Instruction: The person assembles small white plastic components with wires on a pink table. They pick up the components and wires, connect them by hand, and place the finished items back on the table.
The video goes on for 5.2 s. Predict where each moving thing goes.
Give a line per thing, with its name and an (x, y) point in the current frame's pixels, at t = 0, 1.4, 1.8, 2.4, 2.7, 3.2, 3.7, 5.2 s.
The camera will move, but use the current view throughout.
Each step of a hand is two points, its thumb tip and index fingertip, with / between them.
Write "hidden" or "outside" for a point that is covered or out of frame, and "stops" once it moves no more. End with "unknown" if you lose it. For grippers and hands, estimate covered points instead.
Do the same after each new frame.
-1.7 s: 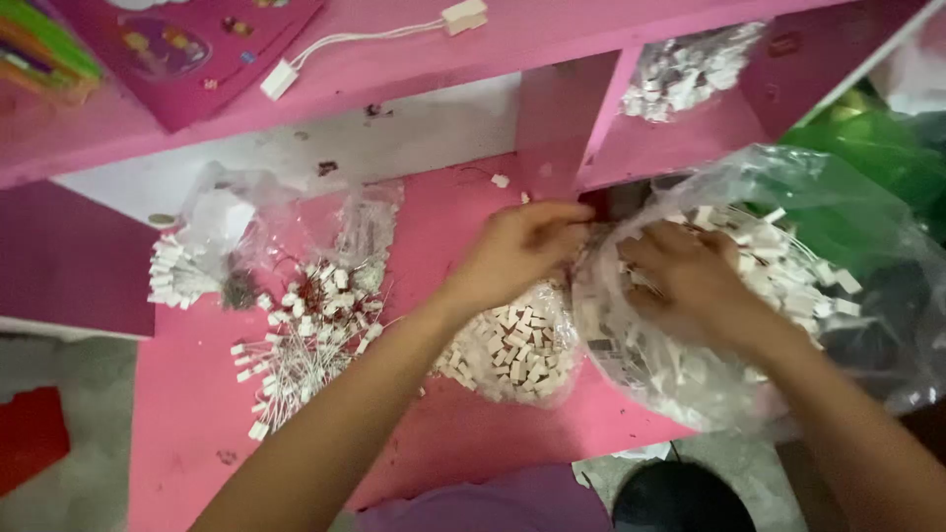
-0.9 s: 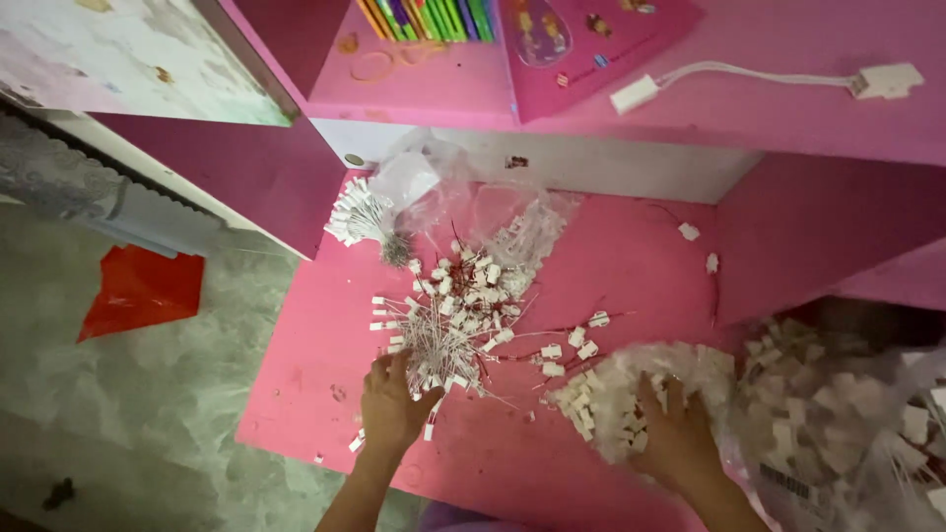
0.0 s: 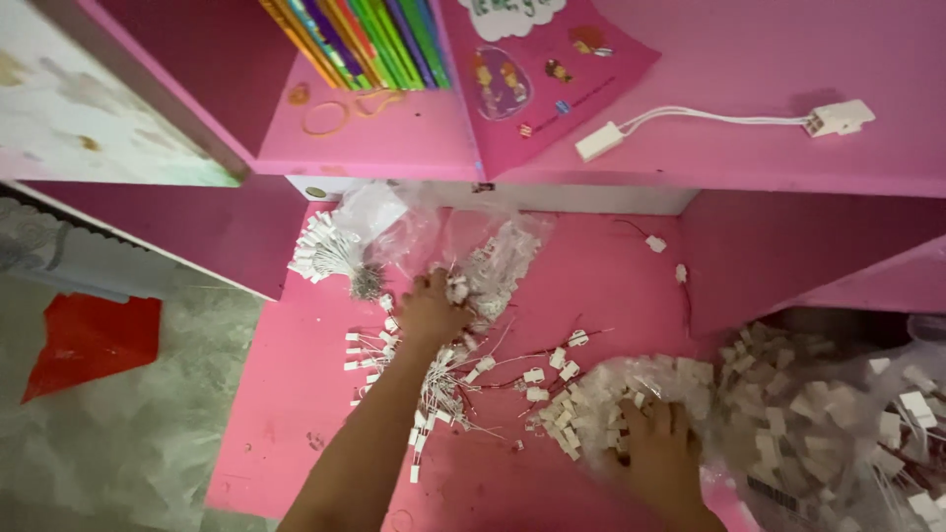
pile of red-wired white connectors: (448, 303) (532, 363) (538, 361) (528, 364) stops
handful of cream plastic housings: hidden hidden hidden hidden (639, 434) (651, 455) (641, 480) (630, 489)
white connector with red wires: hidden hidden hidden (479, 339) (486, 368) (550, 427) (568, 432) outside
left hand: (472, 317)/(439, 268) (521, 367)/(542, 330) (514, 341)/(512, 333) (475, 313)/(478, 311) (477, 367)/(482, 365) (535, 431)/(538, 424) (556, 433)/(560, 428) (574, 461)/(589, 474)
right hand: (606, 455)/(624, 399) (615, 443)/(625, 408) (613, 444)/(623, 398) (619, 424)/(635, 418) (650, 398)/(644, 390) (650, 415)/(645, 436) (611, 418)/(603, 443) (597, 443)/(579, 449)

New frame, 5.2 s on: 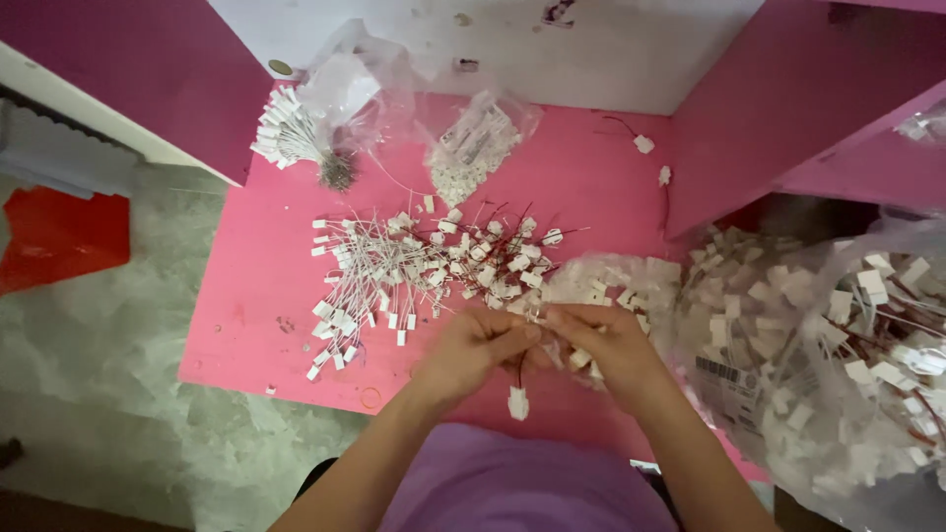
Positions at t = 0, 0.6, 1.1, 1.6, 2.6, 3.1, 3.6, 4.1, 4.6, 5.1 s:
handful of cream plastic housings: (584, 359) (568, 357) (573, 355) (581, 355) (581, 349) (575, 351) (579, 354) (579, 366) (569, 375) (559, 363)
white connector with red wires: (517, 396) (477, 390) (480, 388) (487, 397) (484, 394) (510, 363) (517, 340) (515, 346) (516, 342) (509, 337)
left hand: (532, 331)/(546, 345) (518, 337)/(530, 349) (514, 340)/(528, 348) (528, 349)/(540, 361) (524, 340)/(533, 355) (518, 340)/(529, 350) (515, 346)/(526, 358) (515, 341)/(521, 358) (513, 346)/(515, 347) (513, 338)/(508, 333)
right hand: (556, 316)/(540, 327) (539, 316)/(530, 320) (567, 320)/(539, 315) (572, 312)/(546, 306) (581, 312)/(557, 299) (568, 316)/(532, 306) (545, 328)/(527, 329) (546, 339)/(523, 329) (549, 340)/(539, 333) (535, 340)/(523, 335)

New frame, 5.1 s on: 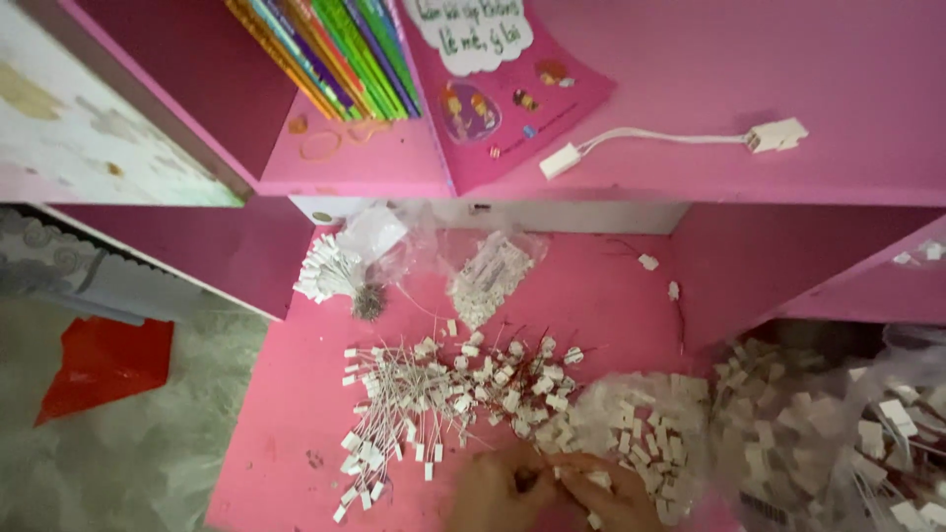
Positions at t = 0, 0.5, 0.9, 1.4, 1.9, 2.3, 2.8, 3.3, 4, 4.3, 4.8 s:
small clear bag of tiny white clips: (492, 275) (492, 275) (519, 296) (534, 308) (538, 300) (522, 298) stops
handful of cream plastic housings: (596, 499) (612, 498) (623, 497) (627, 519) (644, 524) (646, 517) (638, 523) (643, 517) (609, 513) (607, 515) (606, 528)
white connector with red wires: (541, 473) (523, 451) (528, 463) (530, 476) (545, 458) (548, 440) (541, 453) (549, 446) (561, 479) (560, 485) (552, 489)
left hand: (545, 479)/(540, 473) (496, 304)/(480, 284) (520, 278)/(521, 293) (546, 324)/(536, 297) (526, 294)/(530, 290) (488, 346)/(483, 342) (517, 458)/(518, 443) (532, 473)/(526, 468) (559, 484)/(556, 474) (559, 490)/(561, 471) (555, 508)/(553, 485)
right hand: (568, 473)/(555, 466) (594, 489)/(587, 463) (607, 493)/(594, 469) (609, 482)/(590, 484) (622, 479)/(603, 473) (623, 468)/(603, 460) (617, 473)/(596, 466) (626, 466)/(606, 460) (577, 488)/(568, 492) (582, 485)/(573, 490) (588, 478)/(573, 485)

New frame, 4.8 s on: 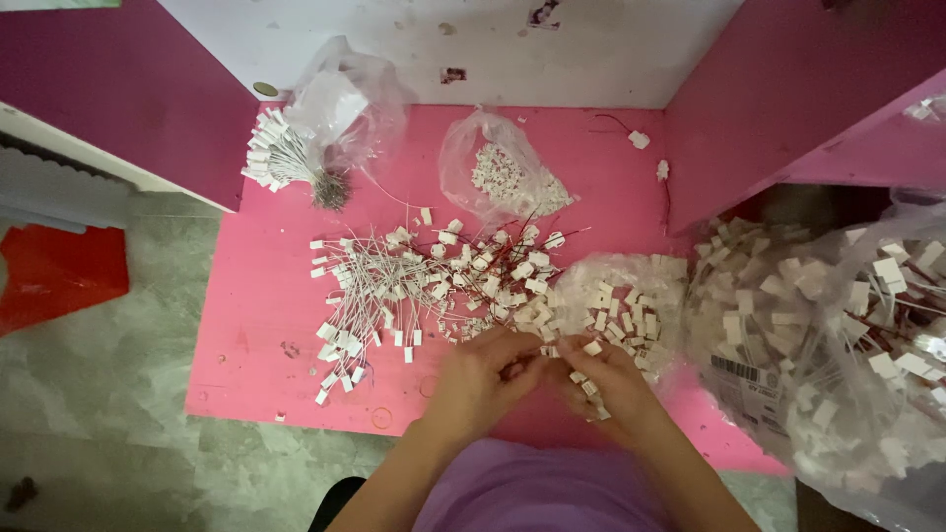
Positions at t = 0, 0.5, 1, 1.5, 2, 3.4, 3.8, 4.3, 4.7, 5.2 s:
handful of cream plastic housings: (587, 384) (584, 384) (585, 377) (536, 377) (514, 369) (597, 353) (597, 358) (585, 355) (571, 361) (568, 364)
white connector with red wires: (535, 353) (539, 354) (491, 371) (472, 401) (452, 409) (532, 347) (537, 350) (537, 344) (529, 349) (529, 352)
white connector with white wires: hidden hidden (416, 337) (433, 351) (473, 345) (537, 343) (543, 349) (540, 343) (531, 346) (531, 349)
left hand: (539, 368)/(537, 347) (545, 365)/(540, 350) (417, 338)/(416, 335) (421, 350)/(430, 352) (464, 333)/(475, 330) (517, 359)/(515, 370) (521, 365)/(515, 375) (525, 352)/(518, 370) (523, 353)/(524, 366) (522, 360)/(525, 364)
right hand: (571, 342)/(555, 350) (564, 343)/(553, 350) (560, 345)/(553, 350) (511, 358)/(519, 384) (483, 368)/(485, 377) (574, 311)/(547, 326) (571, 304)/(548, 332) (556, 310)/(542, 338) (547, 316)/(535, 346) (547, 317)/(536, 349)

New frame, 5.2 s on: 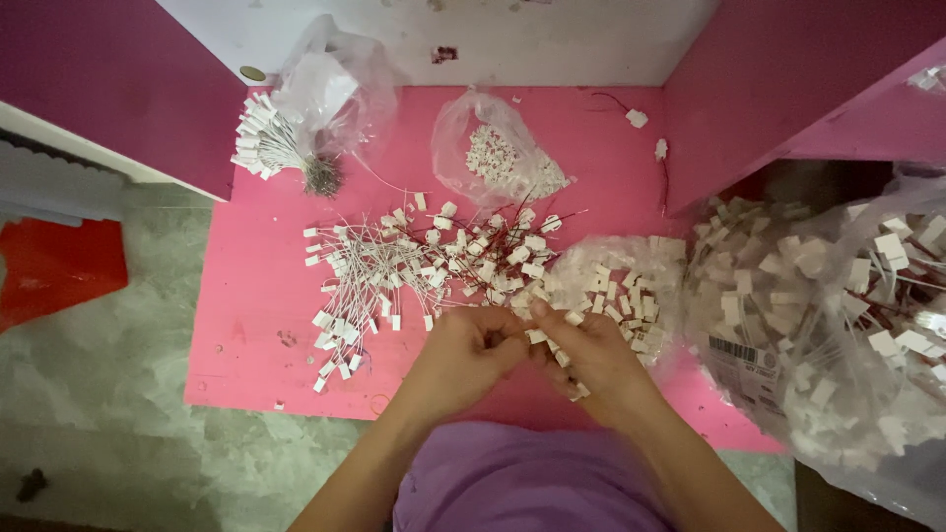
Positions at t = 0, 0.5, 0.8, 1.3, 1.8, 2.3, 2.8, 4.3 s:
handful of cream plastic housings: (565, 352) (560, 358) (568, 369) (593, 363) (577, 358) (579, 364) (588, 348) (604, 359)
white connector with red wires: (525, 340) (522, 343) (517, 347) (521, 362) (518, 387) (493, 411) (510, 405) (539, 420)
white connector with white wires: (526, 337) (527, 341) (523, 347) (501, 380) (506, 397) (525, 368) hidden (518, 402)
left hand: (518, 349)/(521, 353) (520, 347)/(521, 339) (510, 360)/(521, 356) (482, 367)/(474, 364) (446, 311)/(459, 303) (526, 353)/(528, 338) (532, 360)/(531, 337) (503, 274)/(488, 266)
right hand: (542, 304)/(532, 337) (539, 310)/(533, 341) (545, 327)/(527, 349) (562, 337)/(553, 348) (550, 347)/(543, 351) (548, 342)/(539, 360) (556, 331)/(555, 345) (595, 315)/(578, 337)

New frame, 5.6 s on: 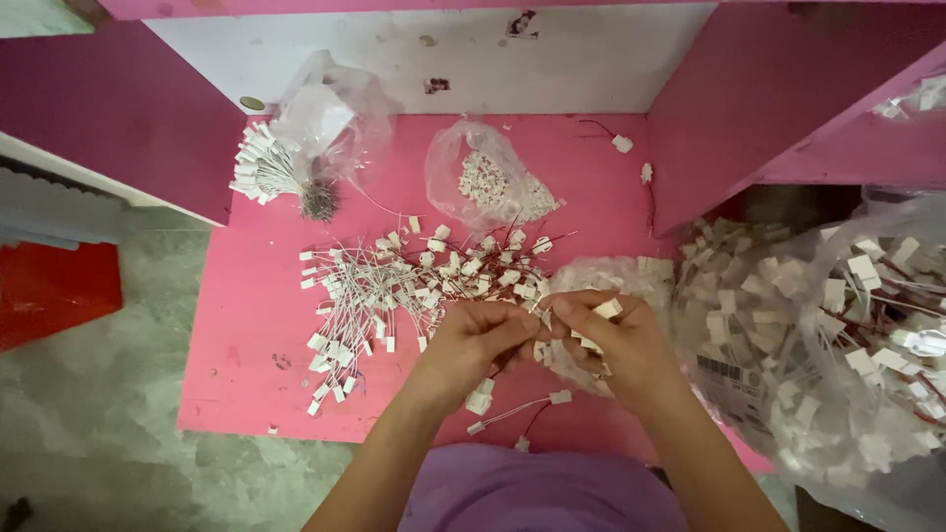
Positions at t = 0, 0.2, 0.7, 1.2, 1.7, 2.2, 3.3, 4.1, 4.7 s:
handful of cream plastic housings: (596, 328) (594, 329) (584, 346) (576, 373) (568, 394) (577, 388) (554, 387) (542, 390) (575, 379)
white connector with red wires: (480, 396) (482, 403) (517, 372) (476, 414) (479, 410) (511, 385) (474, 422) (513, 354) (502, 379)
left hand: (532, 322)/(545, 337) (538, 332)/(551, 354) (524, 352)/(538, 364) (518, 365)/(532, 388) (522, 361)/(536, 383) (527, 377)/(533, 400) (521, 363)/(527, 382) (514, 364)/(517, 380) (474, 371)/(465, 370)
right hand: (568, 303)/(554, 310) (563, 311)/(552, 313) (551, 318)/(543, 325) (577, 310)/(549, 332) (553, 351)/(519, 343) (562, 338)/(535, 344) (543, 344)/(529, 348) (529, 343)/(518, 345) (566, 329)/(556, 340)

